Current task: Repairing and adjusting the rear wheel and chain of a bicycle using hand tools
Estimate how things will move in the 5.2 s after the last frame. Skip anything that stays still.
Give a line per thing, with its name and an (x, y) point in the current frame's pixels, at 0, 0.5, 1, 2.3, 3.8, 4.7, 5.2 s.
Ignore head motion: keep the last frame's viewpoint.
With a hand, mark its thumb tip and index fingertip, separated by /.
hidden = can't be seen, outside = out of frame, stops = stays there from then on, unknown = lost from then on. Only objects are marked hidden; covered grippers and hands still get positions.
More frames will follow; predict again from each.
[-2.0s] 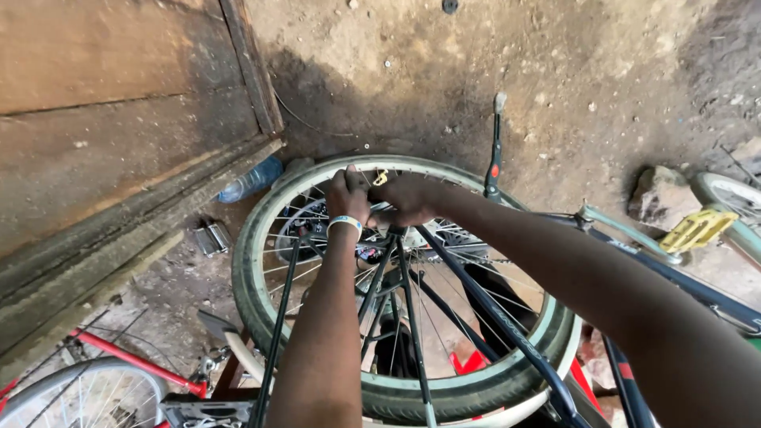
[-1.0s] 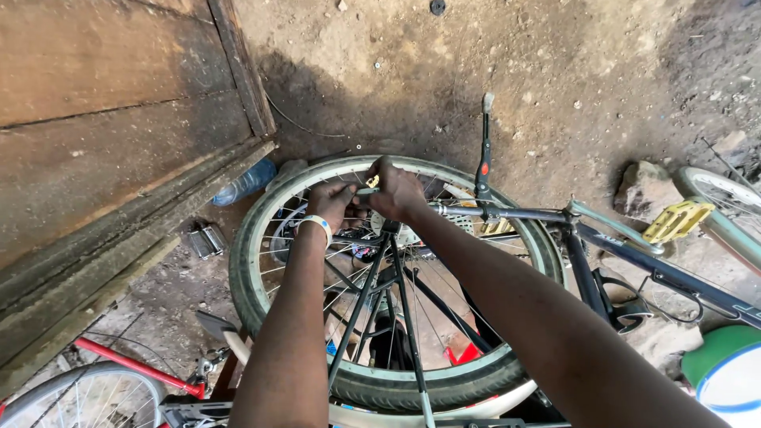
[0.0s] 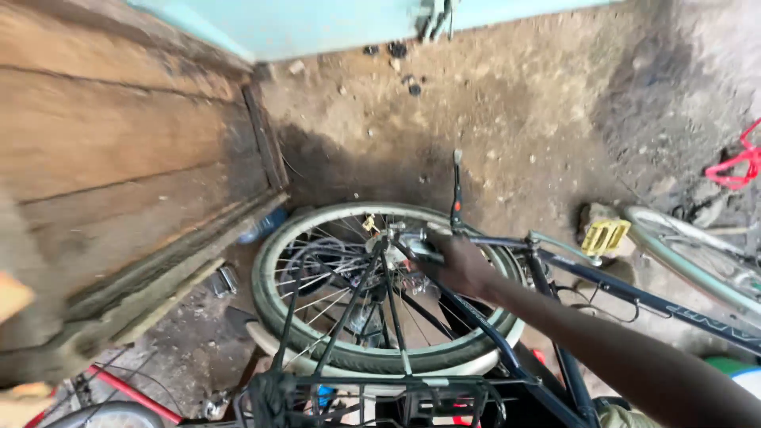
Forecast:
folding hex key multi-tool: (438, 231) outside hidden (443, 360) (395, 291) (387, 276) (389, 272)
dark blue bicycle with rear rack: (476, 291) (509, 305) (510, 267) (476, 179) stops
right hand: (409, 264)/(415, 250) outside unknown

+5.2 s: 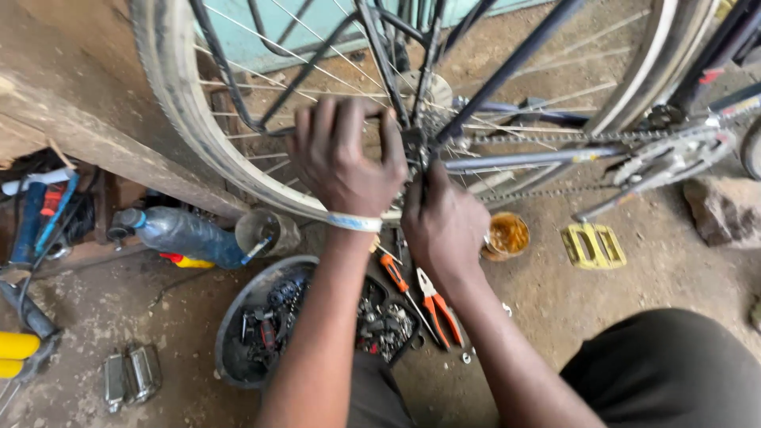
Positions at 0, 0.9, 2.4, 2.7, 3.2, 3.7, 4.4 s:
folding hex key multi-tool: (428, 176) (392, 211) (433, 201) (432, 225) (431, 221) (433, 208) (435, 198)
left hand: (386, 101)/(375, 110) (415, 128)/(385, 118) (416, 132)/(400, 107) (424, 133)/(394, 109) (424, 136)/(393, 110) (423, 134)/(394, 113) (425, 134)/(392, 116)
right hand: (416, 175)/(425, 182) (436, 178)/(412, 185) (427, 197)/(437, 176) (448, 194)/(417, 200) (426, 195)/(433, 201) (435, 192)/(420, 217) (427, 195)/(422, 205)

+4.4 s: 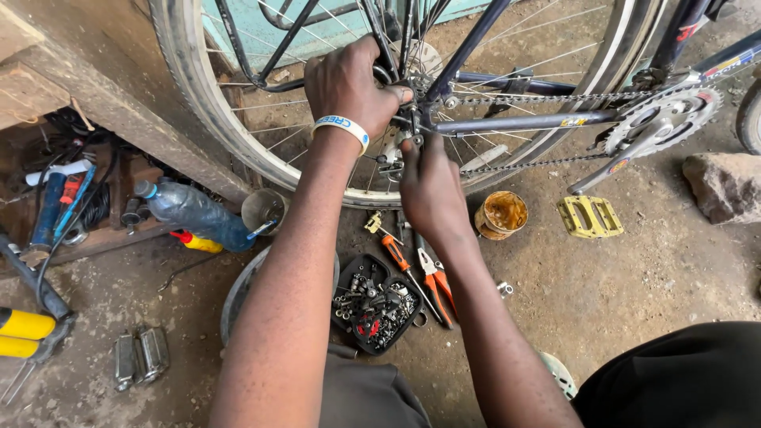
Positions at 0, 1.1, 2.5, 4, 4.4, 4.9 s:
right hand: (409, 140)/(406, 154) (411, 146)/(423, 144) (419, 145)/(408, 165) (413, 144)/(412, 154) (427, 131)/(404, 137) (429, 131)/(396, 139)

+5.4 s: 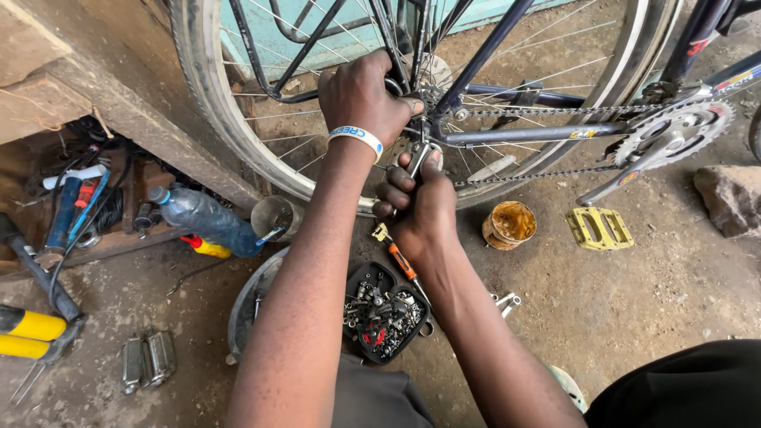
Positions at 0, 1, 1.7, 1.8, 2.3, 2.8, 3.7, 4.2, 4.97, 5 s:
folding hex key multi-tool: (416, 164) (428, 176) (427, 170) (424, 186) (425, 174) (429, 158) (430, 178) (430, 156) stops
right hand: (427, 151)/(406, 159) (437, 144)/(413, 141) (438, 143)/(408, 145) (432, 148)/(417, 166) (431, 148)/(420, 154) (429, 147)/(416, 172) (435, 142)/(415, 147) (434, 147)/(416, 169) (410, 149)/(419, 167) (412, 150)/(421, 167)

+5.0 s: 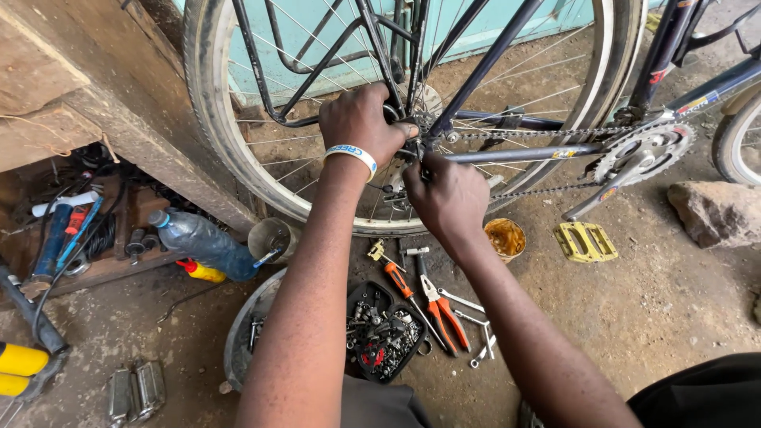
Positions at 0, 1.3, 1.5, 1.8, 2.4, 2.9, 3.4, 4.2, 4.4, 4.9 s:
folding hex key multi-tool: (424, 170) (409, 178) (404, 184) (415, 188) (427, 173) (422, 155) (421, 153) (405, 168) (403, 170) (378, 232)
right hand: (407, 167)/(415, 182) (420, 152)/(410, 192) (421, 154)/(403, 184) (429, 160)/(406, 181) (420, 160)/(411, 179) (420, 149)/(412, 182) (420, 146)/(413, 180) (414, 155)/(408, 176) (416, 152)/(407, 174) (364, 225)/(381, 245)

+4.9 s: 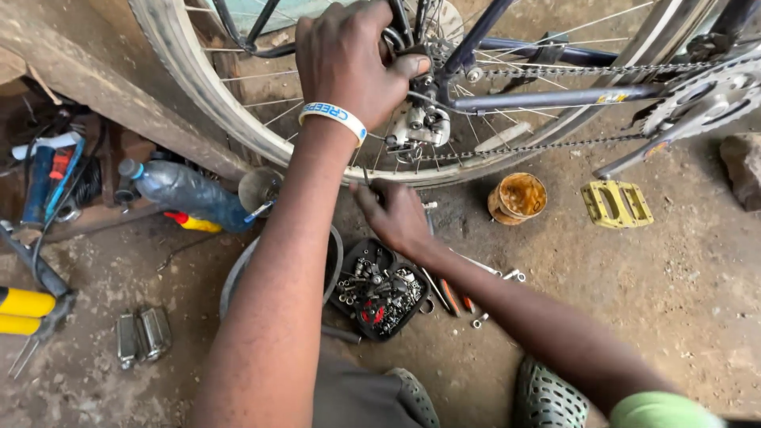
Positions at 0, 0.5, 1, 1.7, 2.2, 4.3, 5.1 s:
folding hex key multi-tool: (373, 193) (459, 290) (455, 298) (455, 298) (455, 298) (455, 298) hidden
dark blue bicycle with rear rack: (553, 45) (553, 45) (553, 45) (571, 22) (585, 7) outside outside
left hand: (426, 59)/(379, 48) (435, 1)/(385, 31) (426, 4)/(378, 41) outside outside outside outside
right hand: (358, 185)/(377, 206) (450, 274)/(444, 249) (570, 179)/(591, 160) (608, 184)/(621, 184) (612, 170)/(614, 172) unknown

